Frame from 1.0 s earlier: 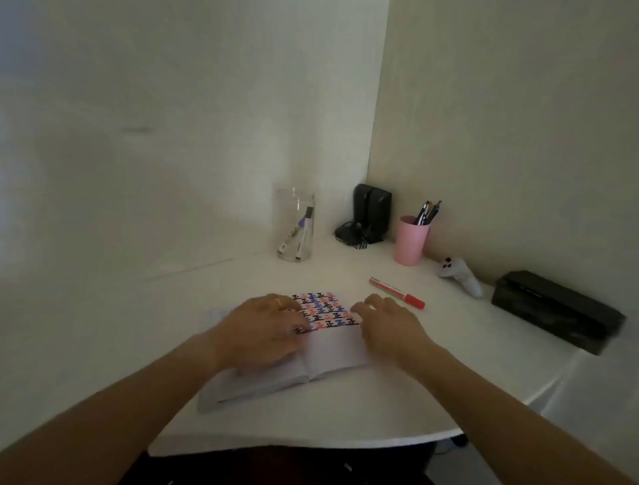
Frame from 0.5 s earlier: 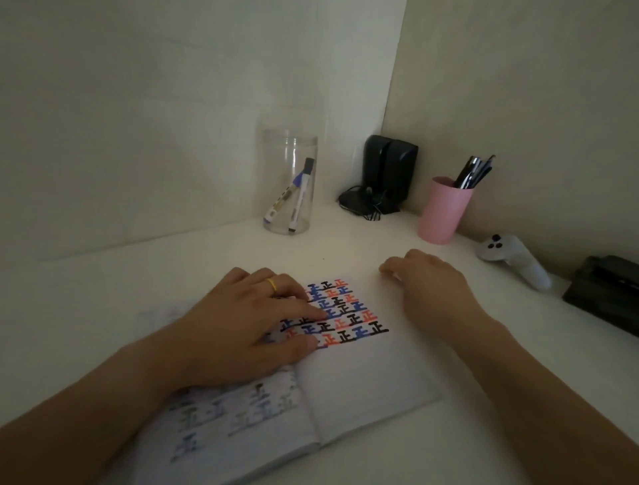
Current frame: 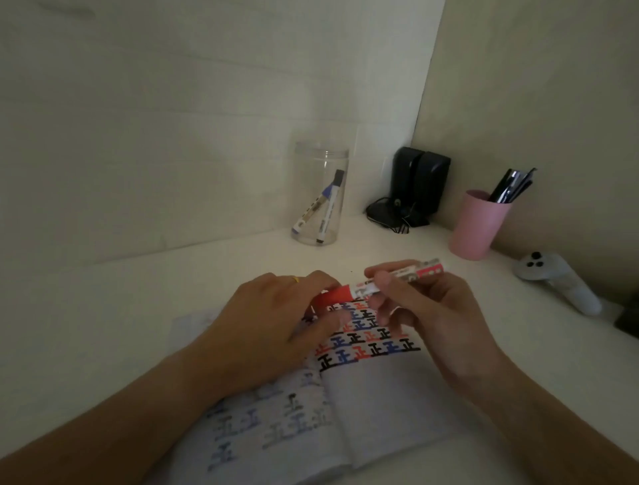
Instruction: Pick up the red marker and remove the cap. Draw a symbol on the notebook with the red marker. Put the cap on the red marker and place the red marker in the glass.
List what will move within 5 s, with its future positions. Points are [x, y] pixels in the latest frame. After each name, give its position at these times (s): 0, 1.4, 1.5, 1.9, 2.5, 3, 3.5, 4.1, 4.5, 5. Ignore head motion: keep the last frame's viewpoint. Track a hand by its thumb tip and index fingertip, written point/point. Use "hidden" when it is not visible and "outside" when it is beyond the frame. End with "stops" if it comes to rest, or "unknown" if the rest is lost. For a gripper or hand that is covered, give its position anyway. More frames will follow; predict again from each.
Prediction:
red marker: [387, 280] [427, 280] [405, 312] [393, 343] [396, 346] [397, 343] [390, 351] [422, 300] [362, 265] [364, 268]
red marker cap: [332, 298] [300, 322] [300, 326] [301, 328] [300, 329] [299, 329] [299, 328] [298, 329] [297, 298] [286, 270]
left hand: [355, 313]/[342, 291] [322, 333]/[320, 322] [321, 338]/[319, 326] [318, 341]/[320, 329] [320, 342]/[316, 334] [319, 341]/[316, 335] [318, 342]/[318, 334] [316, 340]/[319, 332] [300, 300]/[315, 287] [287, 281]/[287, 265]
right hand: [382, 280]/[368, 277] [394, 303]/[389, 295] [371, 339]/[366, 327] [351, 356]/[352, 354] [359, 365]/[356, 362] [359, 357]/[357, 355] [355, 369]/[352, 366] [377, 314]/[375, 311] [349, 255]/[343, 245] [355, 268]/[348, 264]

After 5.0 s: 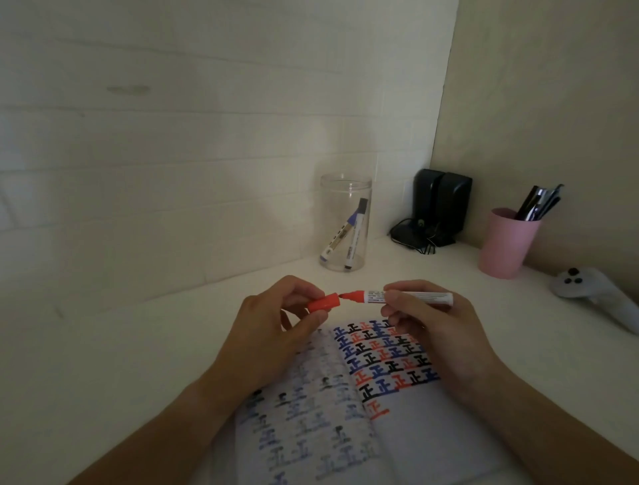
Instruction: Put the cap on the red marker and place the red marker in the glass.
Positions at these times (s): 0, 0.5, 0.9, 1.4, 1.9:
red marker: [397, 297] [385, 307] [375, 317] [376, 358] [344, 147]
red marker cap: [323, 303] [331, 305] [328, 306] [355, 311] [366, 123]
left hand: [324, 312]/[323, 297] [323, 298]/[332, 305] [330, 300]/[334, 303] [317, 314]/[308, 311] [309, 309]/[303, 318]
right hand: [389, 298]/[382, 293] [386, 306]/[369, 292] [368, 324]/[364, 307] [362, 334]/[343, 300] [359, 138]/[374, 109]

